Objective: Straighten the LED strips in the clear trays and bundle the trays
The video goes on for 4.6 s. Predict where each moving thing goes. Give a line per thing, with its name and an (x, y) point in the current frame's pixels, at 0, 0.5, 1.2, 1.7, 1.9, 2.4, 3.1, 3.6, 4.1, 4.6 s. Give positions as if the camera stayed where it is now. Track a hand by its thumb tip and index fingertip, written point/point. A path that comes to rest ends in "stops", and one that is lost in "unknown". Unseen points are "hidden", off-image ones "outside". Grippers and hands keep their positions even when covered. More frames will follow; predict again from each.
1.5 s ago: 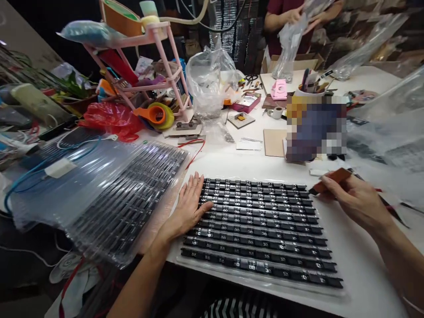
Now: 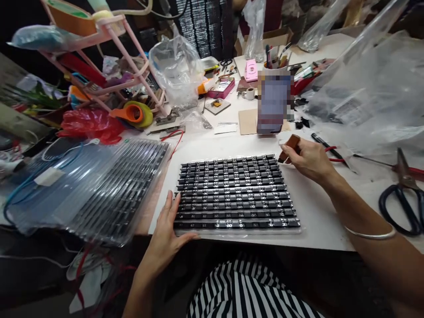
brown-handled knife: (289, 148) (288, 146) (288, 146) (289, 146) (289, 147) (290, 146) (291, 146) (288, 145) (290, 144) (294, 141)
clear tray of black LED strips: (233, 193) (233, 193) (233, 193) (233, 193) (233, 193) (233, 193) (223, 189) (223, 187) (226, 186) (229, 185)
left hand: (196, 230)/(178, 193) (191, 219)/(169, 192) (192, 220)/(173, 195) (192, 221)/(172, 196) (192, 220)/(174, 196) (191, 220)/(182, 199) (191, 220)/(182, 200) (205, 219)/(197, 198) (226, 231)/(226, 220) (241, 231)/(242, 220)

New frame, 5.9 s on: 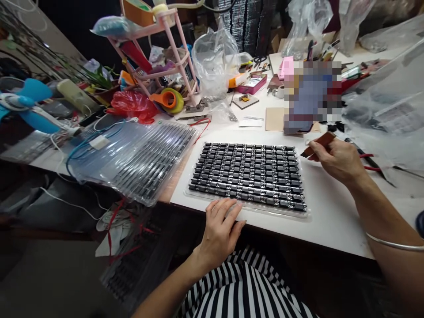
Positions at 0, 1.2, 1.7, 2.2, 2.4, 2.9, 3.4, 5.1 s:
brown-handled knife: (318, 146) hidden hidden hidden hidden (319, 155) stops
clear ribbed plastic tray lid: (154, 159) (154, 159) (170, 156) (190, 152) (239, 169) (241, 169) (242, 170) (250, 172)
right hand: (310, 145)/(307, 151) (320, 144)/(322, 150) (316, 143)/(312, 148) (320, 139)/(301, 129) (303, 172)/(305, 146) (304, 174)/(301, 166) (305, 166)/(299, 156) (303, 178)/(307, 169)

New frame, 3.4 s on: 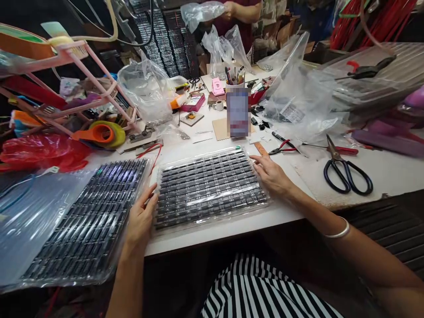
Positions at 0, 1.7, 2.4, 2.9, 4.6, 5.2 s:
clear ribbed plastic tray lid: (209, 185) (217, 184) (212, 182) (224, 202) (224, 202) hidden
batch of black LED strips: (91, 218) (91, 218) (91, 218) (91, 218) (75, 277) (213, 212)
clear ribbed plastic tray: (91, 221) (91, 221) (91, 221) (91, 221) (72, 284) (213, 216)
clear ribbed plastic tray lid: (91, 216) (91, 216) (91, 216) (91, 216) (74, 274) (213, 210)
right hand: (254, 164)/(249, 157) (256, 175)/(257, 165) (249, 166)/(244, 166) (216, 174)/(219, 176) (110, 207)/(116, 204) (257, 175)/(253, 170)

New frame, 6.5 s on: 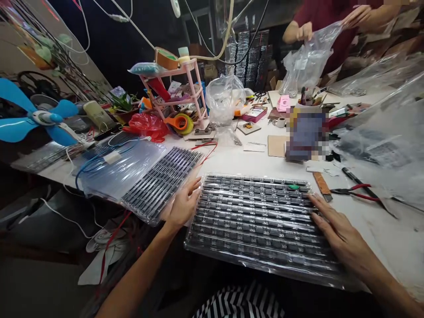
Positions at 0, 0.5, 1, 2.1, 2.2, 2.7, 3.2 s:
batch of black LED strips: (260, 223) (262, 222) (263, 220) (258, 218) (256, 220) (253, 210) (258, 209)
clear ribbed plastic tray: (260, 225) (262, 224) (263, 222) (258, 217) (256, 219) (254, 209) (259, 211)
left hand: (202, 188)/(201, 177) (199, 174)/(202, 170) (202, 213)/(205, 196) unknown
right hand: (314, 213)/(307, 195) (315, 215)/(309, 196) (321, 215)/(310, 197) (317, 205)/(315, 212) (316, 211)/(312, 210) (314, 201)/(311, 197) (319, 207)/(319, 200)

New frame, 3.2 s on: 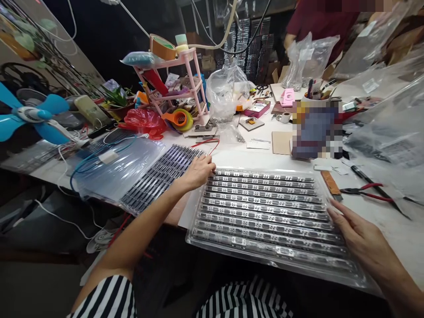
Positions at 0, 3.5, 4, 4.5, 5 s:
clear ribbed plastic tray: (268, 215) outside (365, 211) (278, 213) (263, 212)
left hand: (213, 171)/(214, 173) (204, 204)/(199, 191) (205, 204)/(199, 192) (181, 193)/(198, 191) (206, 198)/(206, 184)
right hand: (331, 209)/(328, 200) outside unknown

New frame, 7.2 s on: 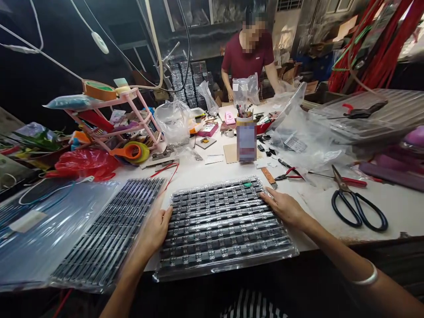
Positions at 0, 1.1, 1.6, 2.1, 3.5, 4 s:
batch of black LED strips: (220, 226) (221, 217) stops
clear ribbed plastic tray: (220, 229) (221, 220) (222, 216) stops
clear ribbed plastic tray lid: (220, 224) (221, 215) hidden hidden (113, 218) (113, 218)
left hand: (172, 209)/(172, 216) (167, 225)/(168, 217) unknown
right hand: (261, 193)/(264, 191) (271, 207)/(267, 194) (278, 199)/(272, 184) (276, 193)/(269, 187) (265, 177)/(274, 178) (265, 174)/(272, 173)

